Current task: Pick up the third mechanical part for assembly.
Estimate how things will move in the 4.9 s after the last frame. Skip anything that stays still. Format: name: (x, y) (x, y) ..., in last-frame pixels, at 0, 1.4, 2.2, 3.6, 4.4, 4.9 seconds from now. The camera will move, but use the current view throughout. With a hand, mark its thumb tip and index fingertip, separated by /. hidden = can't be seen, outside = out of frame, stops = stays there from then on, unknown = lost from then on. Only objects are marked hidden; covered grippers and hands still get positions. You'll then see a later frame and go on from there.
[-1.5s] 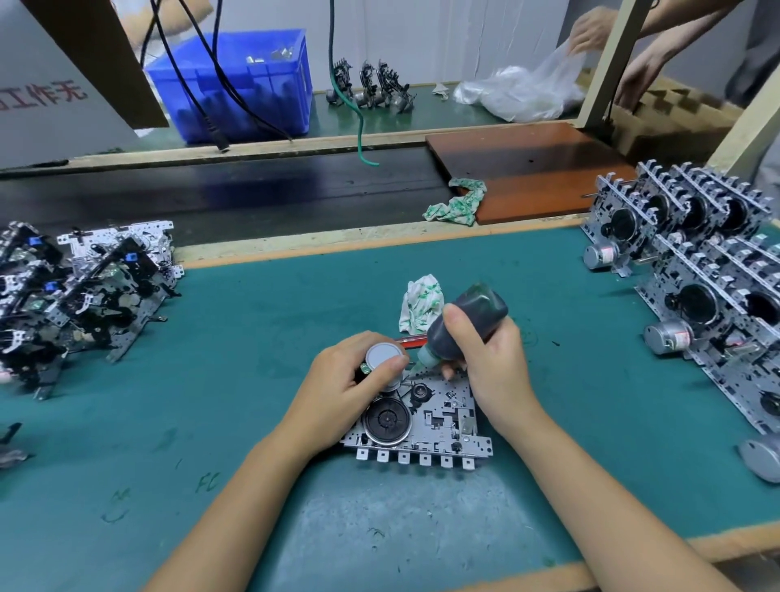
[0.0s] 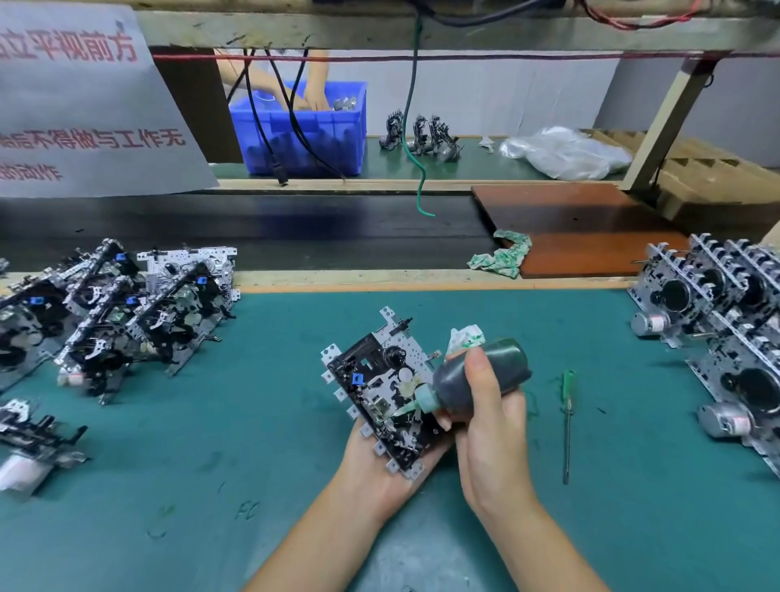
metal cassette deck mechanism: (385, 391) (443, 449) (428, 450) (403, 434) (403, 435) (409, 434)
dark squeeze bottle with green nozzle: (475, 378) (427, 346) (398, 344) stops
green-handled screwdriver: (567, 421) (567, 421) (567, 421) hidden (517, 495) (534, 507)
left hand: (412, 384)/(440, 364) (438, 438)/(424, 396) (420, 425)/(423, 398) (360, 370)/(442, 402) (362, 367)/(445, 406) (367, 370)/(449, 407)
right hand: (472, 359)/(460, 356) (411, 347)/(431, 325) (447, 504)/(431, 376) (492, 378)/(498, 391) (439, 439)/(465, 490) (445, 435)/(490, 493)

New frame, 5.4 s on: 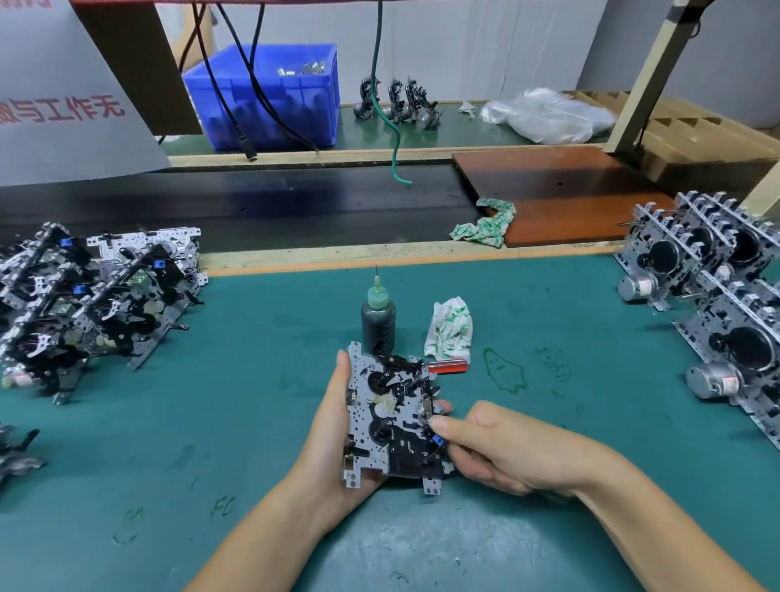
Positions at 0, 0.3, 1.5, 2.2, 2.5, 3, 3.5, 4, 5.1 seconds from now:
metal cassette deck mechanism: (394, 417) (395, 415) (388, 427) (425, 448) (423, 445) (425, 450) stops
green-handled screwdriver: hidden hidden (485, 392) (518, 410) stops
left hand: (350, 351)/(430, 384) (350, 349)/(435, 385) (398, 394)/(445, 394) (417, 525)/(348, 493) (441, 538)/(367, 525) (432, 526)/(343, 519) (441, 562)/(353, 518) (411, 521)/(343, 530) (439, 539)/(355, 507)
right hand: (426, 414)/(487, 471) (429, 413)/(490, 473) (469, 404)/(449, 357) (467, 500)/(503, 468) (467, 480)/(502, 452) (459, 494)/(506, 476) (458, 509)/(512, 481) (463, 504)/(514, 481) (462, 508)/(514, 493)

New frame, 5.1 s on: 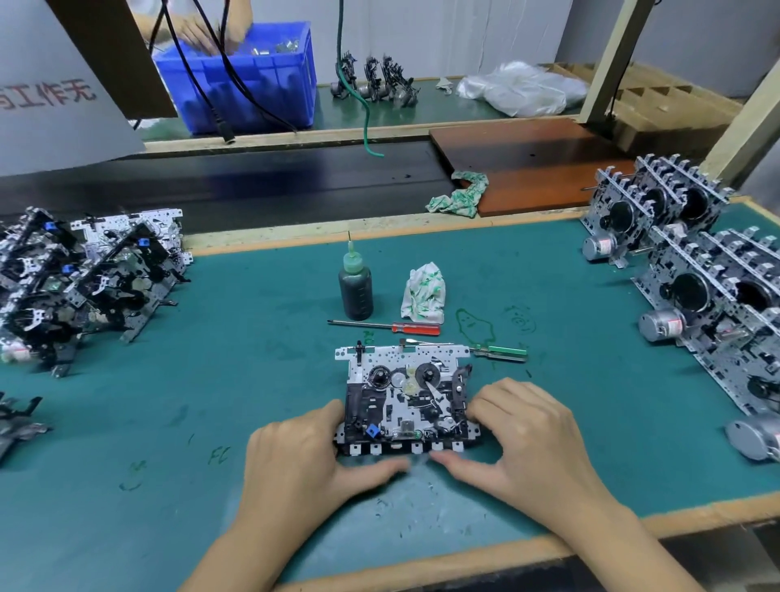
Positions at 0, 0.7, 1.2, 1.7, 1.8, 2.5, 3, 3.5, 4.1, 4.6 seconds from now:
metal cassette deck mechanism: (405, 398) (411, 400) (396, 387) (398, 364) (398, 365) (415, 362) stops
left hand: (410, 465)/(336, 444) (413, 479)/(345, 452) (348, 353)/(306, 439) (361, 304)/(343, 325) (375, 311)/(371, 298) (399, 328)/(406, 326) stops
right hand: (433, 442)/(480, 429) (432, 434)/(489, 431) (430, 346)/(477, 401) (444, 314)/(474, 341) (430, 342)/(432, 317) (411, 372)/(414, 335) (410, 369)/(414, 330) (412, 369)/(417, 331) (439, 377)/(456, 366) (409, 372)/(414, 339)

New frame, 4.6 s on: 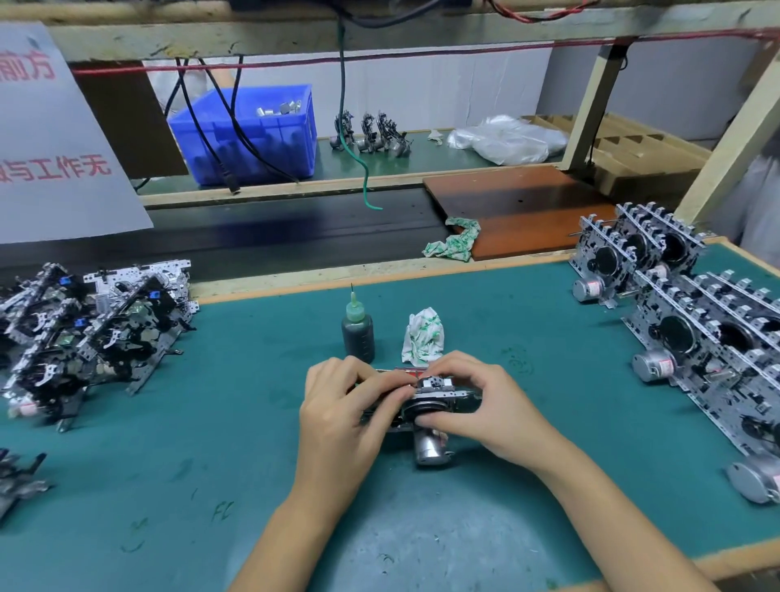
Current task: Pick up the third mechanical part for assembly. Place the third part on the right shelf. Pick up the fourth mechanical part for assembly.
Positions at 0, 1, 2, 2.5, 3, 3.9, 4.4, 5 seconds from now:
metal cassette deck mechanism: (420, 409) (413, 413) (484, 383) (643, 343) (636, 340) hidden hidden (630, 326)
metal cassette deck mechanism: (18, 481) (18, 481) hidden hidden hidden outside (16, 454) (396, 447)
left hand: (401, 377)/(407, 373) (382, 387)/(399, 375) (456, 326)/(454, 327) (641, 391)/(597, 350) (610, 375)/(597, 341) outside (62, 526)/(42, 488) (354, 408)/(393, 396)
right hand: (412, 419)/(416, 386) (444, 419)/(437, 375) (471, 343)/(518, 359) (637, 285)/(667, 312) (610, 270)/(655, 273) outside (19, 444)/(83, 456) (384, 502)/(392, 551)

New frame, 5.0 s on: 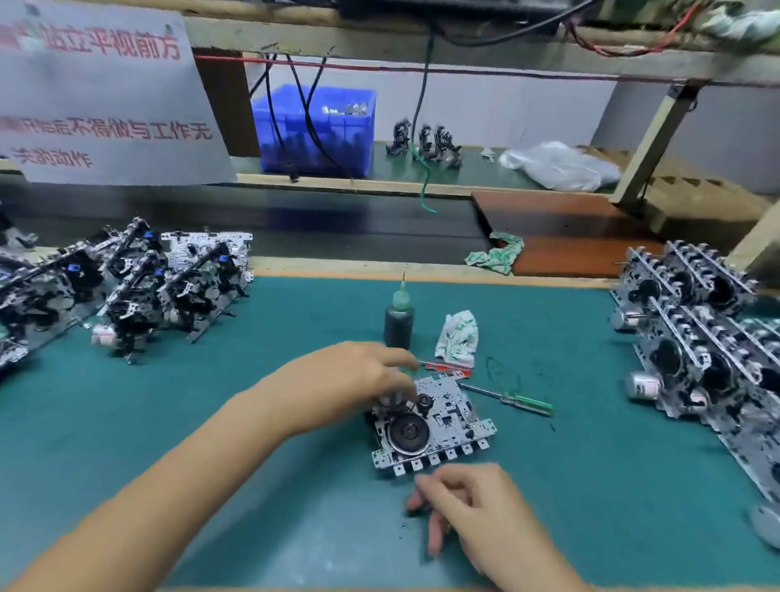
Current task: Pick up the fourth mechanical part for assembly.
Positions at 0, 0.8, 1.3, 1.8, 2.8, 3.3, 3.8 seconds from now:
metal cassette deck mechanism: (429, 424) (436, 411) (427, 415) (418, 416) (381, 356) (396, 383) (393, 382)
green-handled screwdriver: (506, 398) (506, 398) (506, 398) (506, 398) (459, 373) (470, 393) (484, 421)
left hand: (390, 386)/(427, 382) (402, 470)/(408, 347) (403, 480)/(401, 346) (404, 495)/(404, 349) (351, 313)/(418, 339) (368, 337)/(427, 367) (370, 336)/(430, 371)
right hand: (409, 474)/(411, 518) (477, 377)/(493, 418) (461, 392)/(488, 439) (423, 485)/(411, 355) (462, 370)/(480, 367) (440, 371)/(448, 408) (422, 393)/(433, 440)

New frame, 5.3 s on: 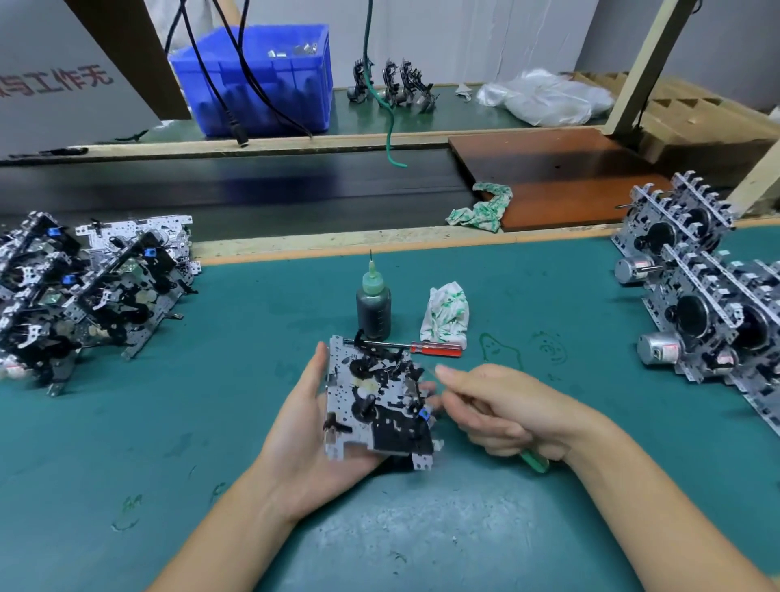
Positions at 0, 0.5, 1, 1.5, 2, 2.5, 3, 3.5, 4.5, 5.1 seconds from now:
metal cassette deck mechanism: (380, 403) (373, 386) (371, 393) (365, 392) (369, 393) (367, 391) (366, 391) (367, 390) (384, 419) (408, 442)
dark squeeze bottle with green nozzle: (373, 308) (373, 308) (373, 308) (385, 291) (506, 302) (501, 328) (495, 332) (493, 333) (497, 310) (497, 310)
green-handled screwdriver: (512, 439) (511, 393) (469, 377) stops
left hand: (334, 338)/(411, 366) (301, 331)/(403, 367) (346, 341)/(415, 359) (342, 340)/(407, 357) (344, 340)/(413, 360) (344, 341)/(413, 358) (344, 339)/(412, 361) (342, 338)/(410, 360) (369, 351)/(439, 389) (346, 331)/(388, 402)
right hand: (427, 368)/(472, 420) (459, 335)/(459, 375) (444, 314)/(429, 301) (363, 290)/(368, 260) (507, 294)/(500, 298) (501, 290)/(501, 319) (490, 295)/(490, 322) (488, 293)/(491, 320) (514, 300)/(525, 283) (449, 493)/(490, 454)

